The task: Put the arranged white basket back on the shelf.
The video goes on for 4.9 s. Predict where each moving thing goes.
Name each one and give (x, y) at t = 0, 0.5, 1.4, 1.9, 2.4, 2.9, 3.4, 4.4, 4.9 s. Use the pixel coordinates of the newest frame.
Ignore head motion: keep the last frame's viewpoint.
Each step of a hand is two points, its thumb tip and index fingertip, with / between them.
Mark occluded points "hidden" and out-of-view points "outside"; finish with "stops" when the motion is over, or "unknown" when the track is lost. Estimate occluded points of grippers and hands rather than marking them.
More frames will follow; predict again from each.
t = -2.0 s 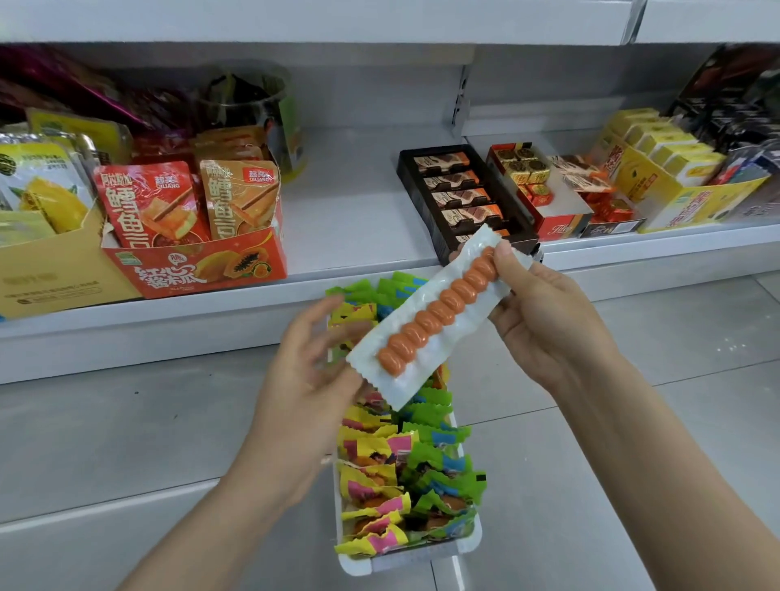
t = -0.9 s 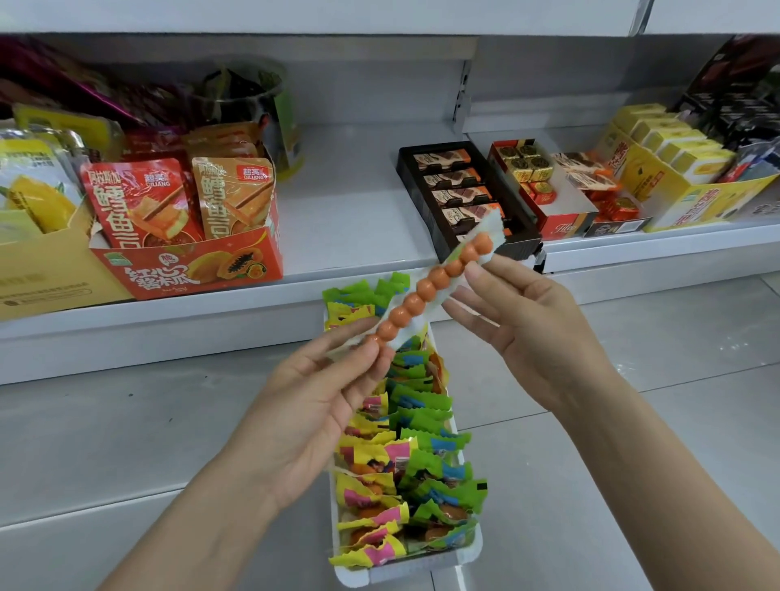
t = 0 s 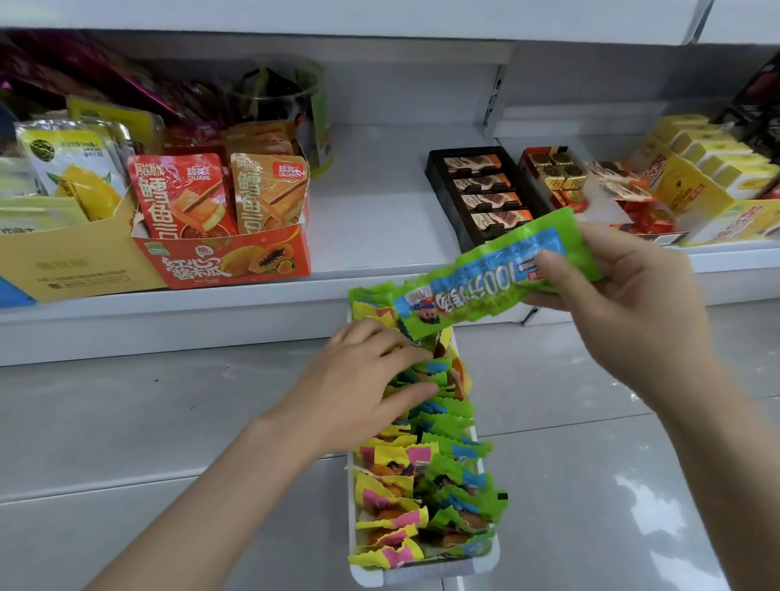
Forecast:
green sausage snack packet: (490, 275) (435, 312) (416, 345) hidden hidden hidden hidden hidden hidden
green sausage snack packet: hidden hidden (416, 317) (418, 322) (441, 305) (555, 257) (470, 300) (488, 303) (467, 308)
left hand: (434, 382)/(433, 350) (431, 403)/(434, 363) (424, 401)/(425, 361) (427, 390)/(426, 363) (430, 401)/(424, 369) (440, 352)/(425, 314) (438, 369)/(432, 335) (452, 397)/(421, 305) (434, 400)/(414, 327)
right hand: (538, 250)/(529, 235) (441, 274)/(424, 256) (418, 327)/(410, 323) (424, 315)/(419, 288) (457, 278)/(477, 288) (627, 200)/(635, 208) (537, 243)/(547, 250) (527, 254)/(506, 251) (514, 264)/(504, 259)

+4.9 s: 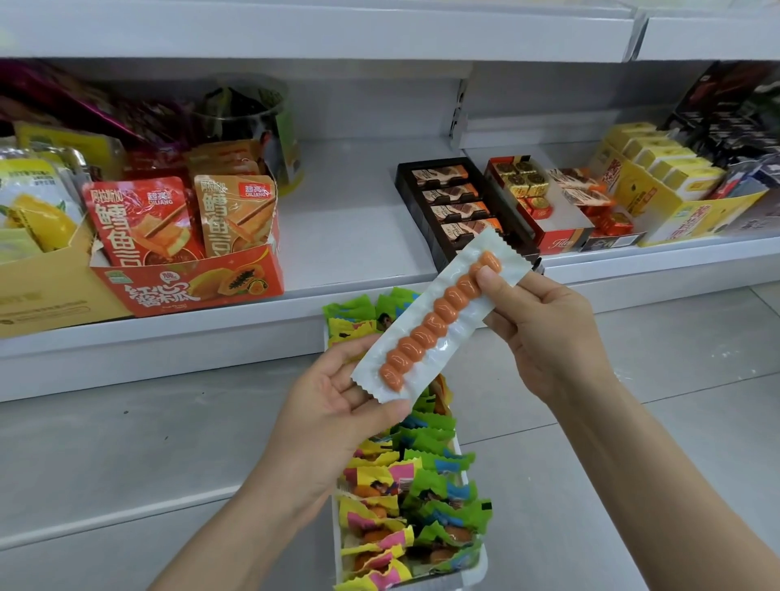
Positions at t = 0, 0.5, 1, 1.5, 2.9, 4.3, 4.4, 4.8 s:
green sausage snack packet: (440, 319) (420, 301) (514, 247) (410, 320) hidden hidden hidden hidden
green sausage snack packet: hidden hidden hidden hidden (474, 240) (452, 310) (451, 309) (444, 307)
left hand: (412, 415)/(389, 341) (379, 343)/(382, 315) (416, 366)/(402, 328) (404, 378)/(405, 356) (406, 370)/(402, 336) (372, 363)/(374, 320) (397, 365)/(388, 326) (394, 374)/(391, 330)
right hand: (483, 274)/(474, 269) (500, 249)/(459, 278) (551, 237)/(549, 216) (411, 301)/(412, 289) (542, 178)/(557, 189) (500, 256)/(477, 265) (500, 256)/(477, 261) (489, 263)/(467, 265)

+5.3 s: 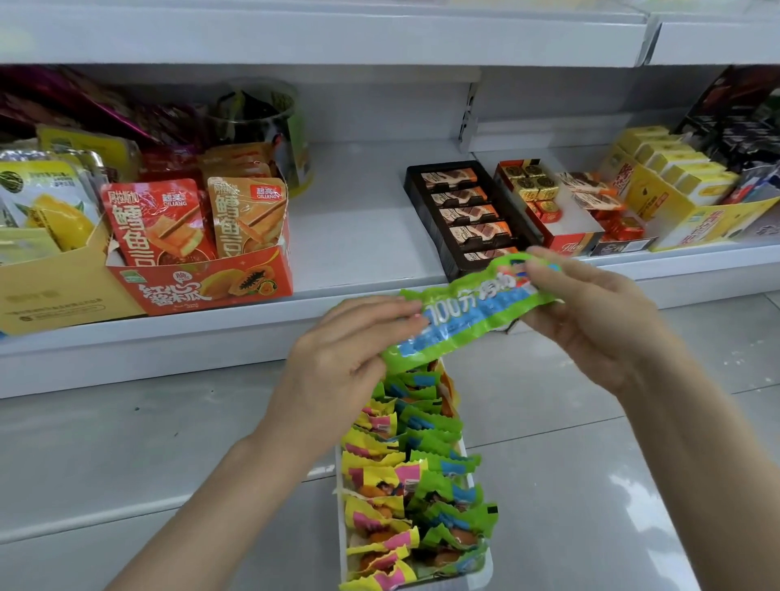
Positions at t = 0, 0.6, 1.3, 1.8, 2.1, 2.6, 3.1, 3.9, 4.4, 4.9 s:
green sausage snack packet: (469, 310) (466, 277) (403, 336) hidden hidden hidden hidden hidden hidden hidden
green sausage snack packet: hidden hidden (403, 305) (410, 315) (409, 319) (428, 297) (474, 280) (418, 301) (455, 303) (440, 306)
left hand: (374, 347)/(417, 305) (408, 372)/(414, 348) (400, 373)/(407, 348) (401, 370)/(407, 355) (399, 376)/(406, 362) (399, 378)/(411, 352) (436, 378)/(410, 312) (363, 333)/(381, 310) (414, 404)/(375, 301) (388, 370)/(382, 328)
right hand: (530, 261)/(517, 256) (495, 245)/(497, 230) (401, 326)/(403, 321) (409, 305)/(416, 295) (409, 320)/(424, 306) (451, 266)/(460, 280) (557, 225)/(537, 235) (491, 267)/(488, 267) (504, 267)/(489, 258) (490, 272)/(476, 260)

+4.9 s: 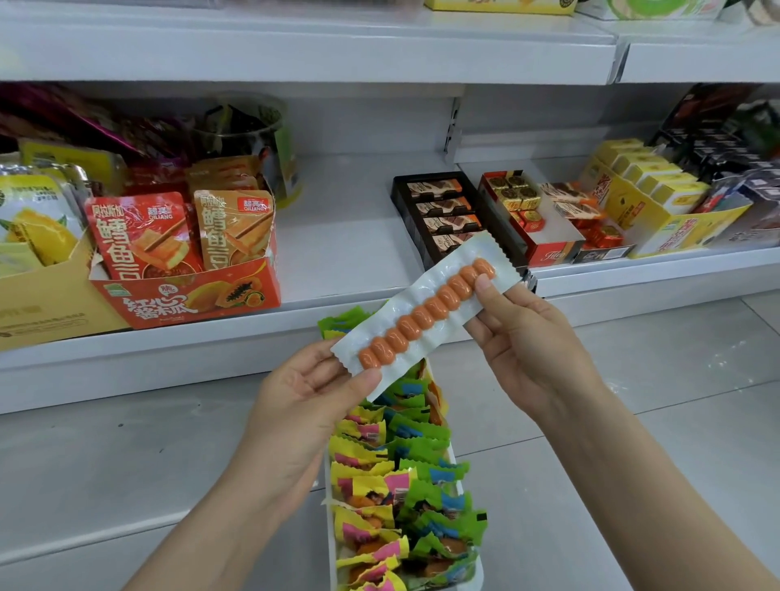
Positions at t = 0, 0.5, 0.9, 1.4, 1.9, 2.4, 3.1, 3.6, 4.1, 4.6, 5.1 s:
green sausage snack packet: (427, 314) (432, 291) (521, 258) (444, 307) (401, 335) hidden hidden hidden hidden hidden hidden
green sausage snack packet: hidden hidden hidden hidden hidden (401, 322) (416, 272) (431, 301) (411, 328) (426, 355) (418, 333)
left hand: (375, 379)/(369, 338) (355, 320)/(364, 289) (407, 349)/(399, 300) (397, 376)/(406, 352) (392, 373)/(399, 343) (391, 373)/(400, 350) (389, 378)/(396, 345) (411, 390)/(408, 359) (357, 376)/(362, 345) (399, 437)/(407, 371) (381, 402)/(376, 356)
right hand: (474, 281)/(461, 269) (557, 223)/(480, 269) (562, 246)/(551, 236) (454, 288)/(447, 283) (407, 321)/(405, 319) (436, 309)/(442, 304) (458, 234)/(464, 244) (504, 239)/(496, 252) (458, 288)/(466, 282) (456, 294)/(430, 304) (459, 286)/(443, 286)

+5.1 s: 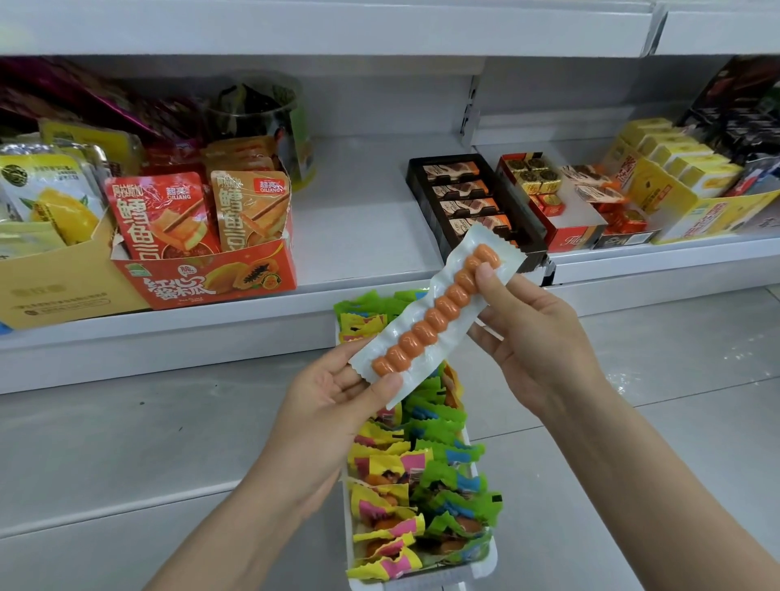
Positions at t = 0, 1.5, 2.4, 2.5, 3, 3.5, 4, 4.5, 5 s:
green sausage snack packet: (436, 316) (489, 223) (411, 299) (406, 308) hidden hidden hidden hidden hidden
yellow sausage snack packet: hidden hidden hidden hidden hidden hidden (465, 311) (495, 306) (466, 311)
left hand: (399, 384)/(393, 339) (428, 330)/(414, 289) (412, 363)/(410, 334) (412, 361)/(411, 333) (419, 343)/(410, 311) (423, 338)/(426, 296) (415, 340)/(426, 301) (472, 373)/(479, 349) (424, 387)/(439, 350)
right hand: (478, 270)/(461, 269) (520, 214)/(514, 193) (407, 286)/(417, 266) (410, 294)/(420, 285) (460, 307)/(467, 324) (444, 325)/(444, 339) (490, 275)/(501, 297) (582, 229)/(574, 241) (532, 259)/(506, 258)

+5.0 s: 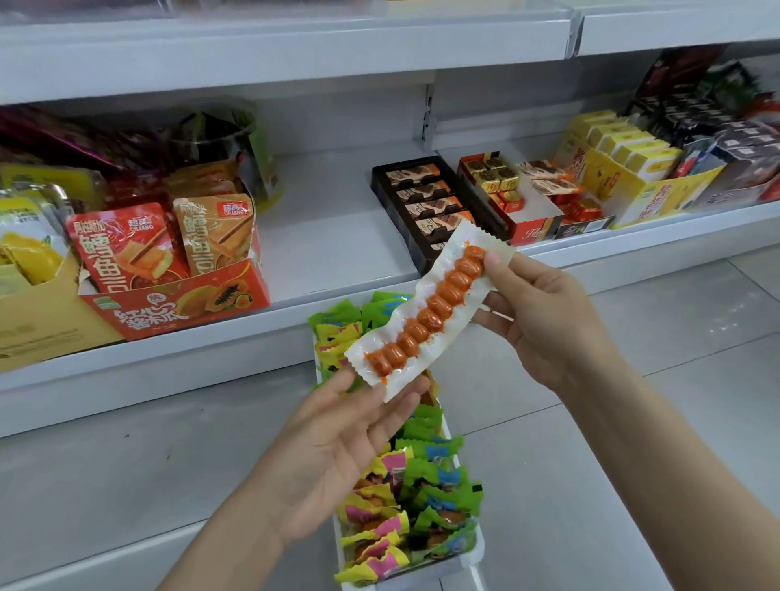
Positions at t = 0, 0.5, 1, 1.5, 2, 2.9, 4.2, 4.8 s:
yellow sausage snack packet: (429, 311) (427, 302) (425, 315) (426, 306) (509, 299) (420, 318) hidden hidden
yellow sausage snack packet: hidden hidden hidden hidden hidden (425, 389) (425, 389) (455, 328)
left hand: (392, 387)/(406, 351) (389, 371)/(393, 343) (398, 398)/(381, 343) (396, 364)/(391, 337) (435, 380)/(451, 318) (420, 392)/(417, 355) (405, 392)/(418, 384) (398, 391)/(416, 380)
right hand: (487, 255)/(464, 257) (476, 252)/(446, 263) (461, 276)/(444, 268) (467, 267)/(447, 267) (552, 268)/(541, 268) (431, 298)/(432, 304) (428, 377)/(430, 383) (483, 276)/(505, 302)

